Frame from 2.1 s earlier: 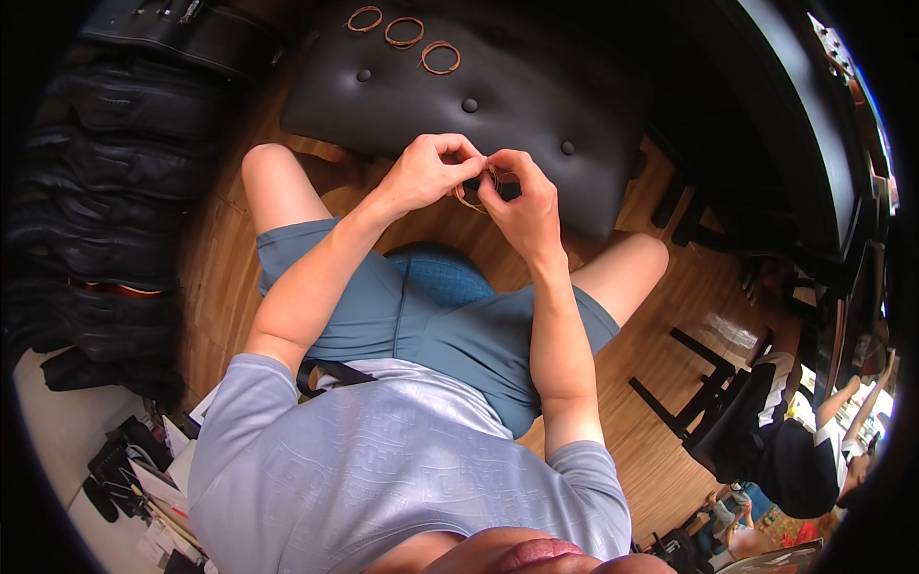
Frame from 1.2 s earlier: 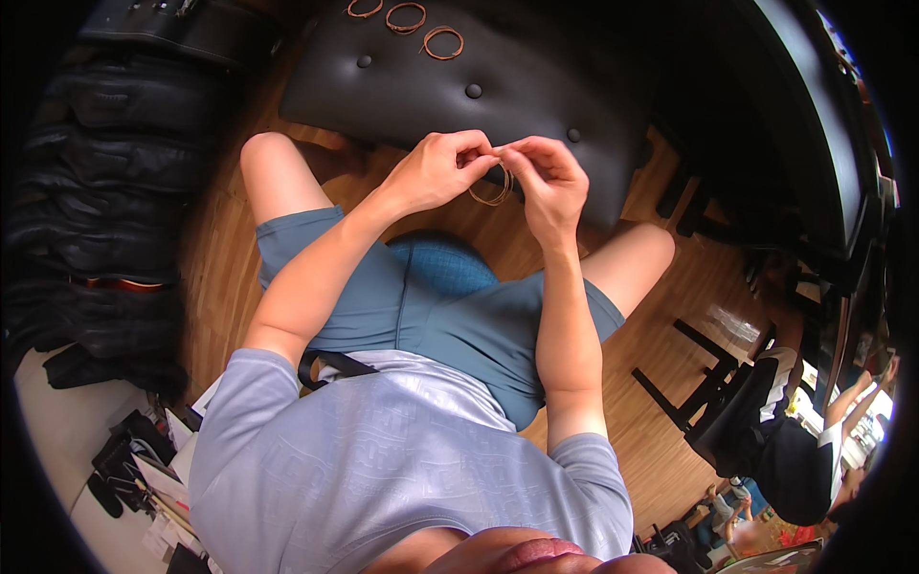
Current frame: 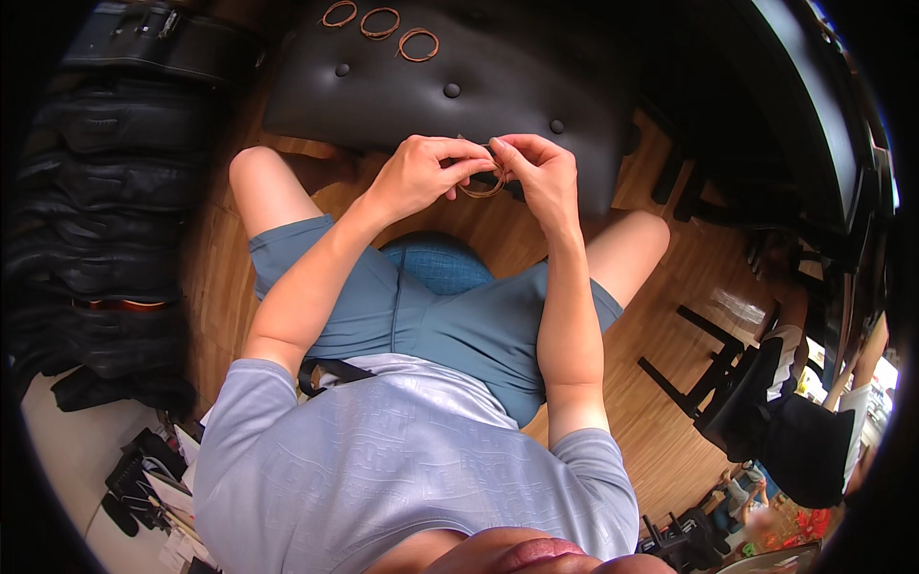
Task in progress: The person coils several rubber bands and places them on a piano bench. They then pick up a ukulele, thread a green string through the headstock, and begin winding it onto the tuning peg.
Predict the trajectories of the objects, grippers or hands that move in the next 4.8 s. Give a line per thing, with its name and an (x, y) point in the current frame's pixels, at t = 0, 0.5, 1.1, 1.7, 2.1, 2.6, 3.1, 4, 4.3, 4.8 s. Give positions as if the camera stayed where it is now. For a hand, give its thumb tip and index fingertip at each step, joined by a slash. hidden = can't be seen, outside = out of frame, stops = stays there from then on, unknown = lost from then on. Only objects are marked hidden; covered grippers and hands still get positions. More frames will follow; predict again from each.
gold coiled string: (482, 174) (479, 165) (481, 156) (462, 151) (472, 152) (487, 157) (489, 153) (503, 127) (535, 92) (552, 90)
left hand: (485, 164)/(491, 159) (477, 156)/(479, 146) (469, 145)/(472, 141) (464, 151)/(466, 145) (470, 159)/(468, 147) (476, 163)/(475, 130) (482, 157)/(486, 141) (490, 90)/(493, 88) (529, 72)/(521, 56) (508, 51)/(509, 50)
right hand: (498, 141)/(495, 142) (495, 160)/(487, 139) (499, 145)/(489, 130) (485, 154)/(471, 139) (492, 147)/(478, 129) (495, 141)/(483, 126) (493, 130)/(484, 121) (525, 110)/(519, 98) (548, 82)/(547, 79) (570, 83)/(572, 82)

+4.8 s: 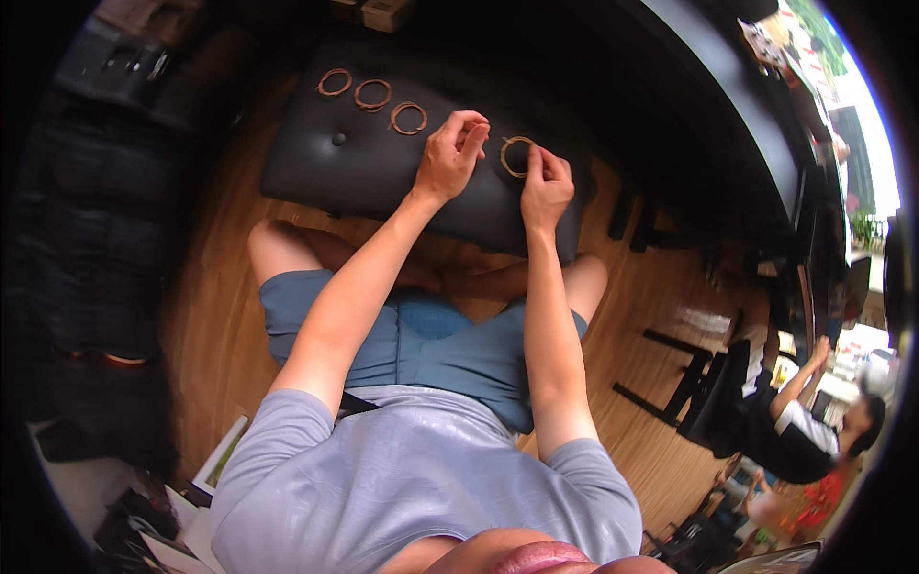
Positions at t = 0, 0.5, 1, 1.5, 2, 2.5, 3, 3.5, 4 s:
copper coiled string: (409, 119) (409, 119) (409, 119) (409, 119) (409, 119) (409, 119) (409, 119) (413, 127) (427, 139)
gold coiled string: (520, 156) (482, 112) (482, 112) (482, 112) (482, 112) (477, 113) (444, 115) (449, 116) (465, 135)
left hand: (484, 126)/(483, 122) (493, 140)/(480, 135) (489, 198)/(492, 170) (489, 168)/(489, 154) (368, 108)/(335, 81) (372, 114)/(368, 94) (373, 111)/(368, 97) (358, 114)/(363, 102) (359, 114)/(362, 106)
right hand: (533, 146)/(534, 145) (549, 107)/(563, 105) (548, 136)/(563, 124) (553, 134)/(560, 121) (559, 138)/(562, 124) (482, 143)/(481, 117) (433, 134)/(420, 121) (434, 142)/(429, 141) (438, 155)/(433, 151)

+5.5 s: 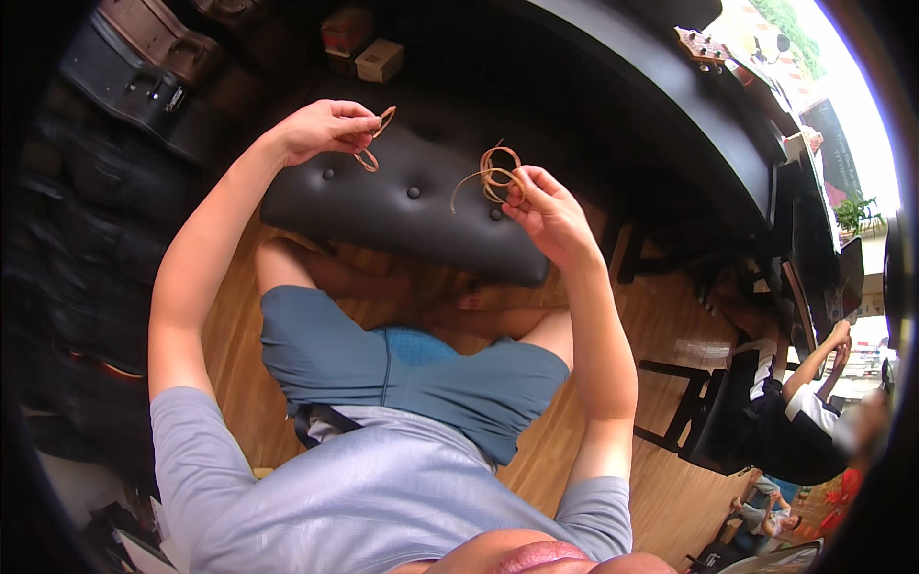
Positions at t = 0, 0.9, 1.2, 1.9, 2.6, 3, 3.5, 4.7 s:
copper coiled string: (366, 159) hidden hidden outside outside outside outside hidden
copper coiled string: (385, 121) outside outside outside outside outside outside hidden
copper coiled string: (500, 162) outside outside outside outside (580, 1) (582, 2) hidden
gold coiled string: (500, 185) (609, 11) (604, 13) (609, 16) (596, 18) (605, 18) (625, 26) (537, 137)
left hand: (375, 118)/(376, 126) outside outside outside outside (597, 27)/(597, 19) (592, 14)/outside (516, 152)/(521, 144)
right hand: (524, 169)/(514, 171) (592, 9)/(595, 5) (592, 9)/(601, 5) (601, 11)/(614, 4) (613, 17)/(628, 13) (633, 17)/(642, 17) (621, 42)/(629, 46) (561, 205)/(556, 196)

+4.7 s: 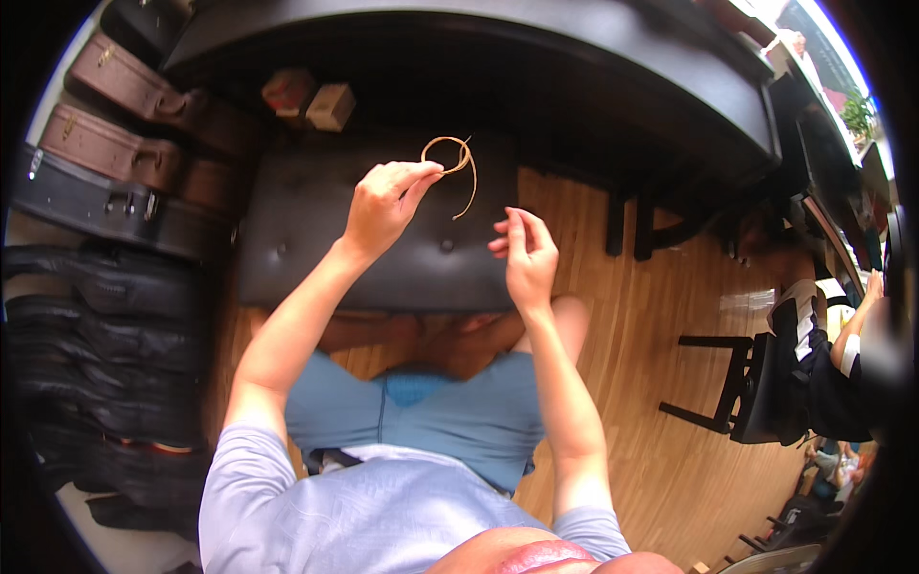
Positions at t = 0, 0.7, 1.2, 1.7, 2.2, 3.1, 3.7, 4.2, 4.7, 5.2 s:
gold coiled string: (447, 155) (431, 229) (426, 229) (430, 220) (430, 220) (429, 220) (425, 240) (431, 236) stops
left hand: (435, 178)/(437, 168) (433, 219)/(425, 204) (419, 218)/(426, 203) (418, 215)/(420, 200) (434, 238)/(424, 200) (423, 235)/(420, 198) (424, 238)/(428, 207) (422, 242)/(427, 211) stops
right hand: (512, 215)/(508, 206) (444, 243)/(444, 232) (457, 254)/(450, 245) (443, 228)/(449, 221) (451, 228)/(451, 220) (449, 232)/(449, 222) (445, 234)/(448, 229) (440, 239)/(446, 234) stops

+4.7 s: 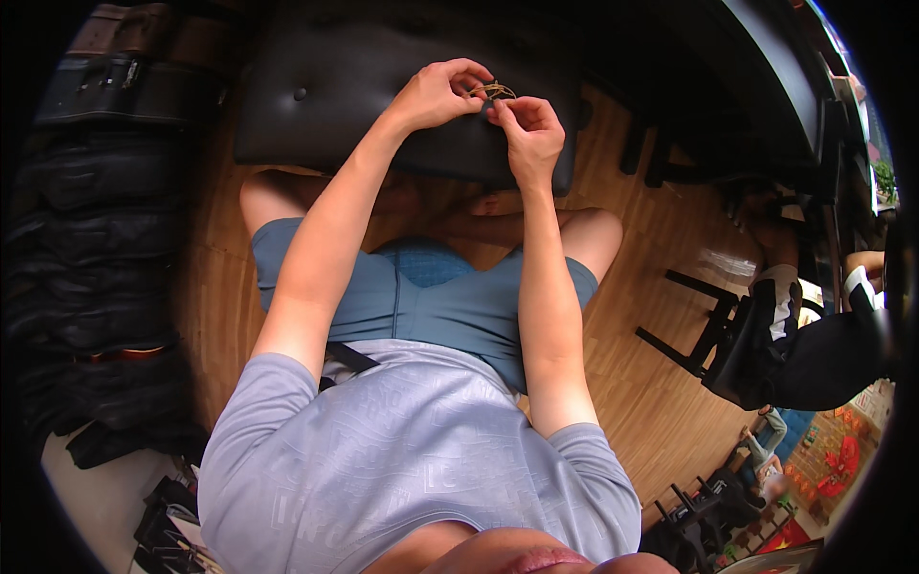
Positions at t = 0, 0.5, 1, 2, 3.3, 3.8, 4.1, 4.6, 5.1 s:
gold coiled string: (494, 95) (492, 94) (491, 93) (477, 92) (583, 2) outside outside outside outside
left hand: (478, 102)/(485, 79) (480, 103)/(484, 79) (479, 103)/(483, 77) (480, 112)/(491, 85) (460, 65)/(460, 60) (480, 79)/(468, 66) stops
right hand: (499, 103)/(509, 102) (499, 103)/(509, 101) (500, 102)/(508, 101) (498, 99)/(502, 84) (598, 10)/(588, 14) outside outside outside outside

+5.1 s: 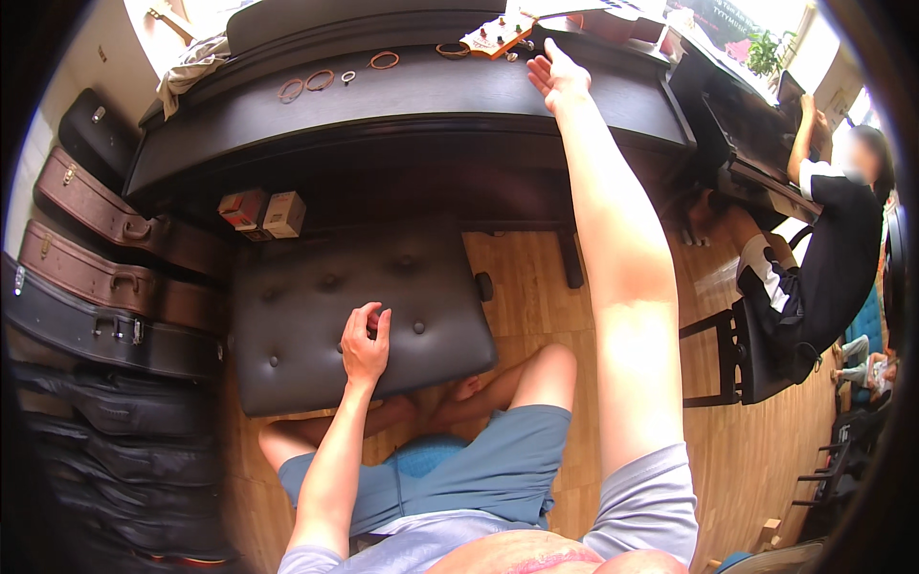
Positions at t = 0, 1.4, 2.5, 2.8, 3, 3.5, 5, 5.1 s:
wooden ukulele: (589, 23) outside (397, 305) (391, 311) (395, 313) (403, 310) (397, 305) (392, 312)
left hand: (387, 312)/(379, 306) (393, 313)/(382, 310) (335, 401)/(302, 353) (298, 392)/(289, 356) (299, 383)/(298, 364) (303, 380)/(306, 361) (335, 340)/(334, 331) (344, 360)/(334, 340)
right hand: (552, 44)/(545, 54) outside (325, 336)/(325, 343) (321, 348)/(324, 349) (348, 406)/(351, 387) (448, 244)/(477, 212) (443, 249)/(471, 217) (442, 249)/(470, 217)

